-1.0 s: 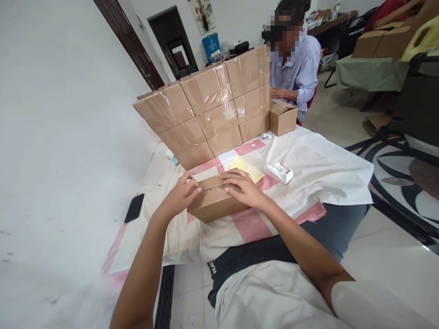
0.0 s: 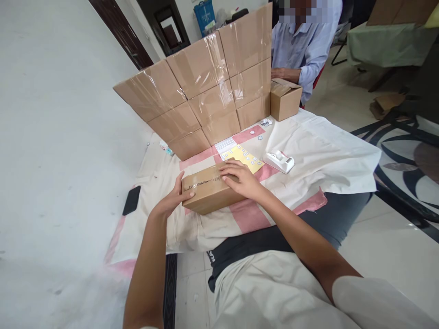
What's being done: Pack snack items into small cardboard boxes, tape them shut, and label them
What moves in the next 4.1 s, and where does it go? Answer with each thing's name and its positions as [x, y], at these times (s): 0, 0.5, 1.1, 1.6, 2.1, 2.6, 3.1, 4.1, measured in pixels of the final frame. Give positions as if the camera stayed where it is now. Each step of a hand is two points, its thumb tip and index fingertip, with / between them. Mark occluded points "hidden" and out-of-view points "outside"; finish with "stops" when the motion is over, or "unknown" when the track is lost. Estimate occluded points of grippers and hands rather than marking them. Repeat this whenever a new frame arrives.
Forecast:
taped brown cardboard box: [213, 189] [202, 189] stops
strip of clear tape: [204, 182] [193, 182] stops
left hand: [196, 190]/[187, 172] [186, 200]/[162, 187] [265, 204]/[268, 203] [264, 204]/[267, 204] [267, 204]/[269, 190] stops
right hand: [223, 178]/[219, 178] [238, 164]/[233, 157] [247, 159]/[242, 159] [242, 162]/[238, 160] [252, 157]/[246, 156] [253, 160]/[247, 163] stops

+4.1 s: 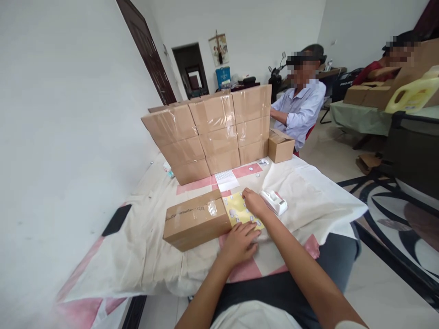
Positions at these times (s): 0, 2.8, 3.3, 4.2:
left hand: [257, 247]/[262, 233] [247, 195]/[247, 189] [246, 197]/[243, 190] [245, 195]/[242, 190]

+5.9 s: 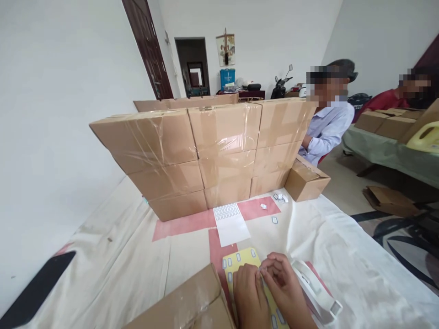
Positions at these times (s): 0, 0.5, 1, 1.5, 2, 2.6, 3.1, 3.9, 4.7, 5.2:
taped brown cardboard box: [189, 306] [189, 306] [200, 320] [207, 308] [208, 303] [207, 300] [206, 300] [205, 301] [204, 304] [206, 307]
small blue-bordered label sticker: [261, 269] [274, 275] [234, 276] [220, 305] [215, 316] stops
left hand: [253, 273]/[262, 280] [277, 304]/[267, 275] [161, 318]/[158, 281] [162, 318]/[163, 280] [162, 320]/[164, 279] [161, 321]/[163, 279] stops
right hand: [263, 269]/[267, 258] [277, 267]/[281, 262] [237, 277]/[239, 264] [222, 312]/[219, 287] [220, 321]/[214, 301] [219, 323]/[213, 305] [216, 325]/[214, 300] [219, 323]/[212, 306] [217, 318]/[208, 307] [214, 322]/[207, 304]

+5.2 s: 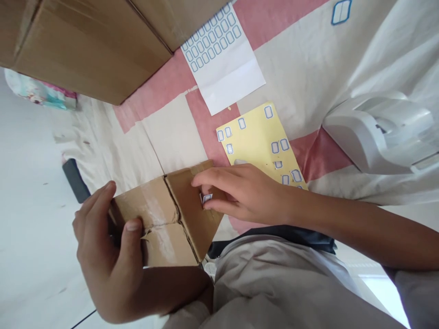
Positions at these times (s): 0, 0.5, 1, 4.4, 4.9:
pink and white snack bag: [41, 91] [41, 91] [41, 91] hidden [27, 95]
right hand: [206, 201]/[192, 190] [202, 203]/[197, 173] [203, 190]/[194, 166] outside outside

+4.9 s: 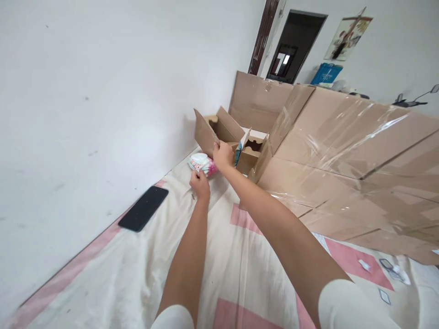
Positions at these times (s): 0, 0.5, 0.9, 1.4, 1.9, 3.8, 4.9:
brown cardboard box with notched flaps: [218, 133] [259, 306] [268, 323] [266, 322] [262, 304] [247, 302] [247, 302]
pink and white snack bag: [202, 164] [202, 175] [202, 251] hidden outside outside outside
left hand: [199, 171]/[204, 176] [206, 182]/[200, 180] [205, 247]/[179, 256] unknown
right hand: [215, 143]/[212, 146] outside outside outside outside outside outside

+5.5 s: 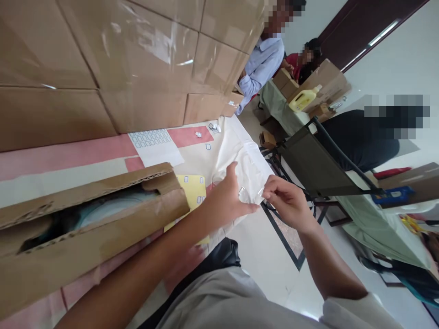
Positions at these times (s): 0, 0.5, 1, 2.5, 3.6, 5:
brown cardboard box with notched flaps: [86, 233] [86, 233] [119, 214] [141, 233] [149, 221] [135, 226]
strip of clear tape: [259, 196] [252, 190] [128, 211] [131, 194] [124, 199] [120, 206]
left hand: [256, 207]/[237, 163] [248, 184]/[253, 167] unknown
right hand: [263, 193]/[266, 201] [251, 193]/[257, 203] [153, 196]/[132, 163] [157, 176]/[130, 167] [156, 177]/[132, 171] [156, 180]/[139, 181]

